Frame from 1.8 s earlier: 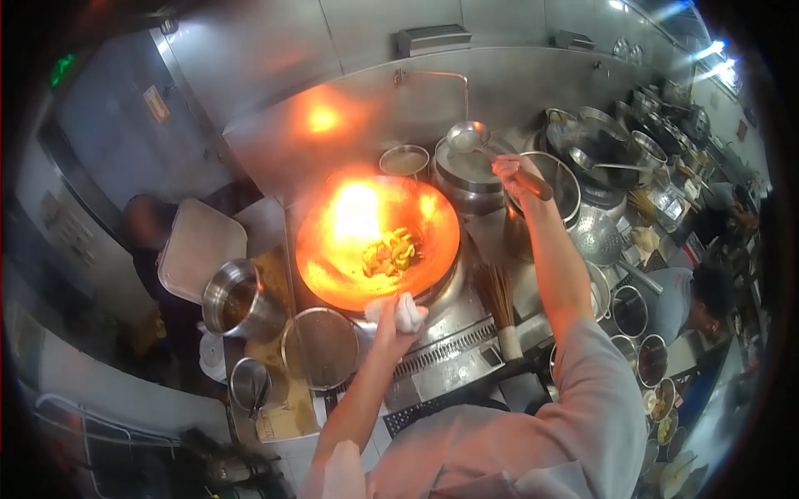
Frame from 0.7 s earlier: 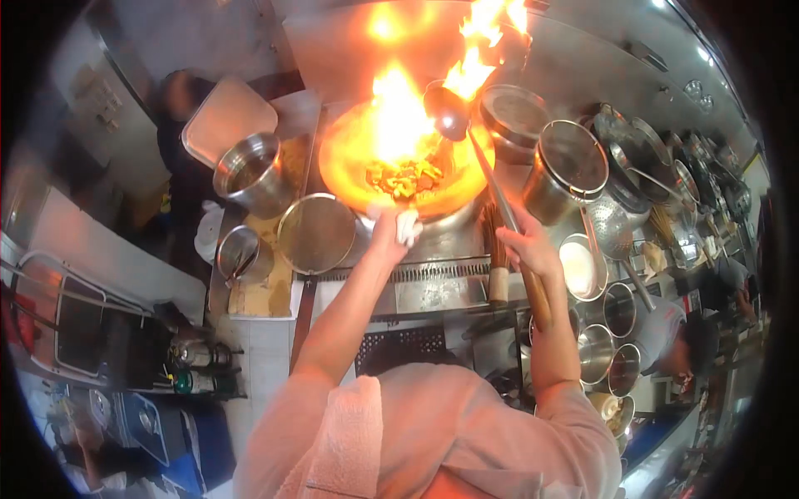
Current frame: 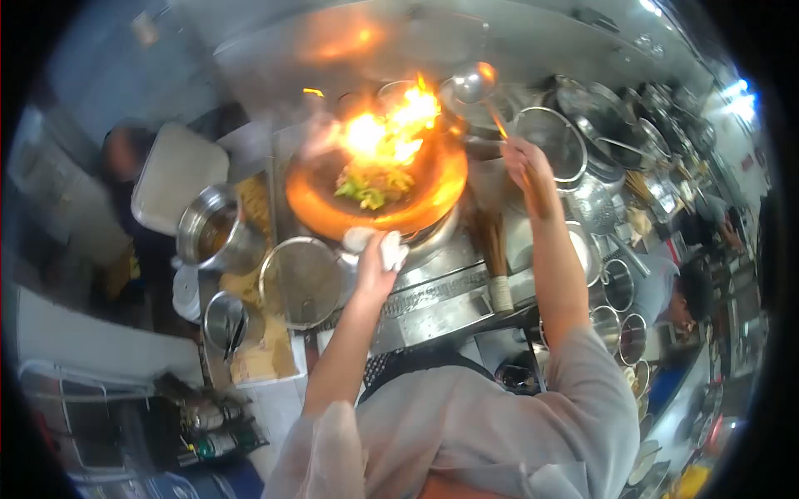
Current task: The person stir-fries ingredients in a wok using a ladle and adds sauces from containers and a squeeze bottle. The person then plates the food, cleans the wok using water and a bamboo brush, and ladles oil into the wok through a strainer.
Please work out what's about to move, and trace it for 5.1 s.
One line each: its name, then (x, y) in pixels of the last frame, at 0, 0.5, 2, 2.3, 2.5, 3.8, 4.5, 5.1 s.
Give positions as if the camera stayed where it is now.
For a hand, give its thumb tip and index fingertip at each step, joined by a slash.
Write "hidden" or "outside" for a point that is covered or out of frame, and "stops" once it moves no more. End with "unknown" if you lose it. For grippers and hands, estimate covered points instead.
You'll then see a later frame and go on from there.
steel ladle with wooden handle: (502, 128) (509, 93) (465, 244) (636, 308) (640, 346) (650, 355) (631, 354) (647, 358)
folded white cloth: (381, 246) (360, 348) (386, 343) stops
left hand: (380, 231)/(388, 232) (372, 349)/(356, 338) (388, 343)/(348, 308) (473, 311)/(470, 290) (597, 294)/(589, 269) (562, 319)/(557, 314) (552, 312)/(545, 308) (554, 310)/(547, 304)
right hand: (512, 141)/(519, 149) (508, 84)/(513, 89) (463, 300)/(482, 270) (626, 352)/(625, 327) (629, 379)/(632, 358) (643, 386)/(642, 370) (624, 365)/(622, 361) (637, 375)/(636, 372)

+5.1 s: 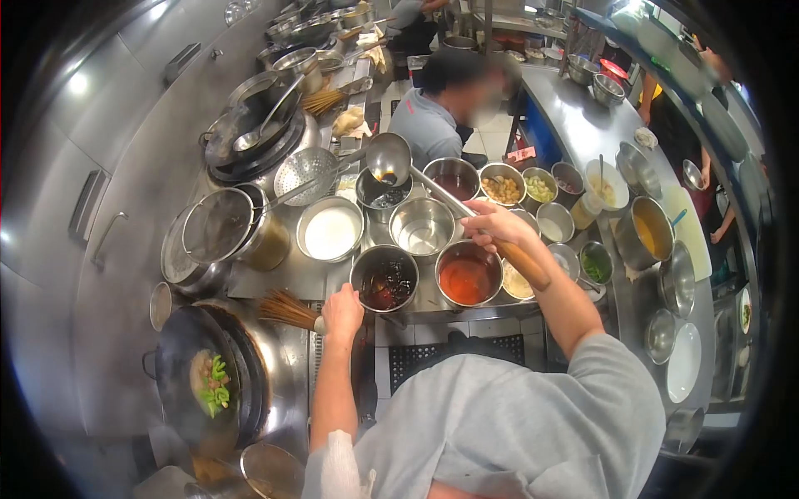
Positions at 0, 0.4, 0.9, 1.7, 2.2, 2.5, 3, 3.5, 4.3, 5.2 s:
steel ladle with wooden handle: (449, 200) (448, 200) (451, 220) (476, 245) (483, 253) (481, 252) (482, 247) (275, 332) (212, 376) (212, 366)
small metal sauce spoon: (367, 294) (365, 294) (380, 289) (363, 278) (360, 269) (362, 273) (373, 295) (385, 297) stops
left hand: (357, 291)/(349, 296) (352, 290)/(347, 296) (377, 293)/(370, 297) (359, 311)/(368, 316) (359, 302)/(359, 308) (364, 308)/(363, 311) (376, 319)/(376, 323) (406, 377)/(397, 373) (241, 438)/(234, 437) (255, 409)/(264, 416)
right hand: (463, 222)/(462, 218) (465, 226)/(460, 217) (466, 237)/(467, 235) (517, 257)/(502, 253) (519, 267)/(502, 262) (517, 265)/(504, 261) (516, 259)/(504, 255) (318, 328)/(309, 326) (233, 375)/(223, 369) (238, 375)/(220, 363)

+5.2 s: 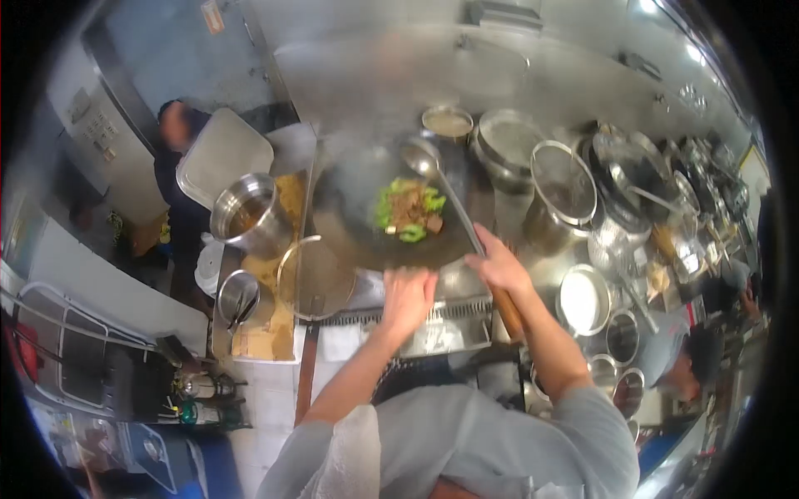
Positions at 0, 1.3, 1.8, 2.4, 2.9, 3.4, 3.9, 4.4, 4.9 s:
steel ladle with wooden handle: (464, 222) hidden hidden (441, 231) (449, 208) (443, 233) (436, 229) (437, 228) (457, 216)
squeeze bottle of amber liquid: hidden hidden (704, 319) (299, 238) (330, 204) (353, 193) (340, 195) (335, 194) (324, 185)

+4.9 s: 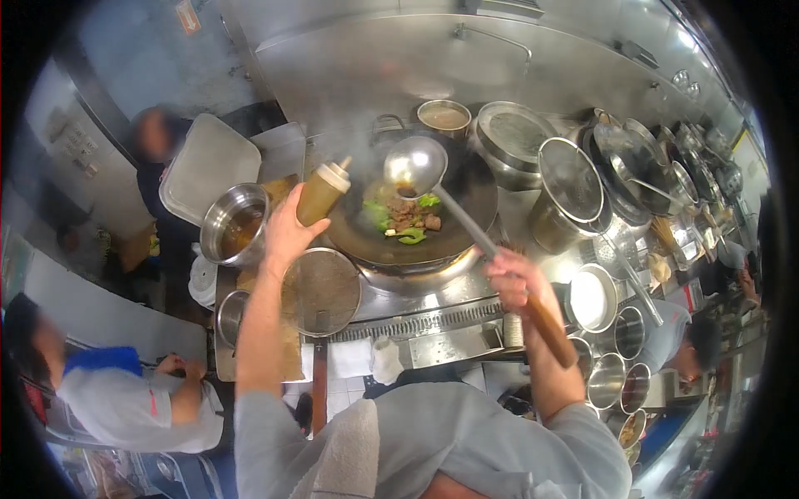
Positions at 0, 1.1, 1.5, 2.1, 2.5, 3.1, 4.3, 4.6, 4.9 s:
steel ladle with wooden handle: (477, 233) (487, 278) (487, 278) (487, 278) (458, 248) (472, 240) (463, 235) (454, 230) (456, 234)
squeeze bottle of amber liquid: (321, 195) (586, 401) (623, 419) hidden hidden hidden hidden hidden hidden
squeeze bottle of dark sauce: outside outside outside (621, 474) (418, 338) (358, 210) (283, 290) (276, 321) (297, 338)
left hand: (323, 224)/(305, 187) (588, 449)/(610, 422) (617, 448)/(634, 425) (588, 489)/(630, 444) (426, 373)/(401, 319) (354, 243)/(339, 196) (314, 317)/(281, 280) (301, 354)/(263, 312) (320, 372)/(284, 321)
right hand: (500, 258)/(484, 249) (615, 498)/(624, 493) outside (599, 485)/(651, 462) (490, 272)/(489, 242) (488, 287)/(478, 264) (467, 268)/(464, 253) (464, 265)/(462, 246) (481, 277)/(476, 236)

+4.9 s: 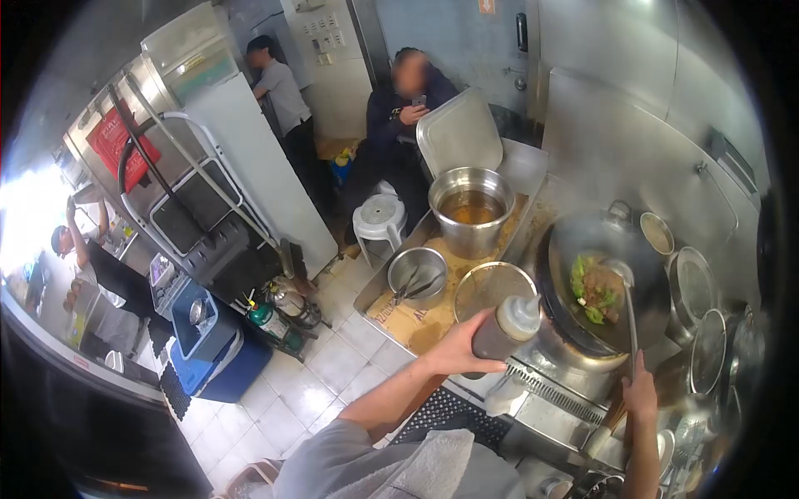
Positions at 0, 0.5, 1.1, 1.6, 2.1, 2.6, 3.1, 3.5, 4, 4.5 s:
steel ladle with wooden handle: (633, 337) (649, 359) (632, 351) (626, 392) (626, 392) (626, 392) (636, 338) (642, 344) (648, 342) (657, 351)
folded white cloth: (504, 395) (504, 395) (504, 395) (504, 395) (504, 395) (504, 395) (509, 391) (518, 386) (585, 345) (571, 359)
squeeze bottle of dark sauce: (504, 329) (580, 294) (604, 255) hidden hidden hidden hidden hidden hidden hidden
left hand: (503, 369)/(501, 308) (558, 319)/(565, 268) (595, 280)/(583, 235) outside outside outside (513, 405)/(508, 375) (522, 371)/(533, 374) (599, 326)/(603, 341) (590, 343)/(593, 345)
right hand: (626, 381)/(644, 348) (631, 401)/(644, 375) (615, 384)/(631, 365) unknown

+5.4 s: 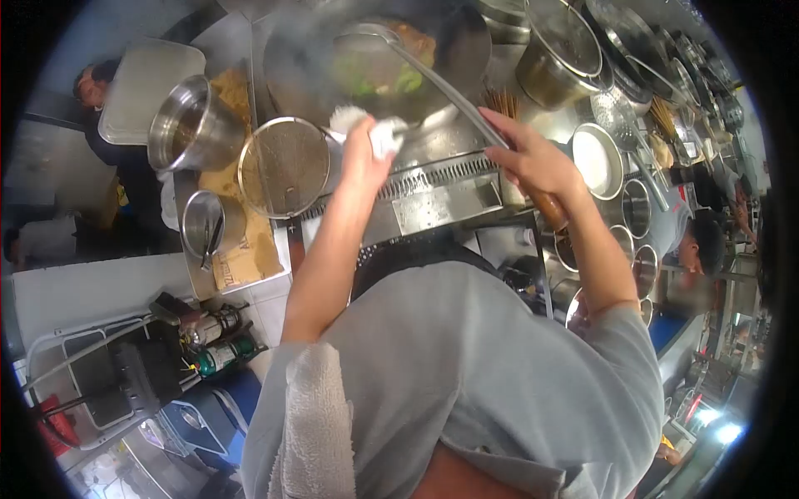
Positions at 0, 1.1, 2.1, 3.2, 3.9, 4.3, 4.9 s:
large black wok: (377, 56) (363, 45) (365, 40) (368, 45) stops
steel ladle with wooden handle: (459, 102) (429, 94) (451, 86) (443, 84) outside outside (599, 203)
folded white cloth: (372, 131) (368, 114) (356, 204) (386, 119) (347, 226) (340, 239) (416, 238)
left hand: (372, 120)/(379, 120) (368, 98)/(375, 99) (361, 187)/(365, 183) (398, 123)/(373, 89) (358, 216)/(345, 199) (353, 240)/(325, 217) (435, 246)/(436, 223)
right hand: (494, 160)/(482, 122) (461, 144)/(453, 108) (488, 141)/(481, 113) (485, 180)/(490, 132) outside outside (588, 264)/(589, 232)

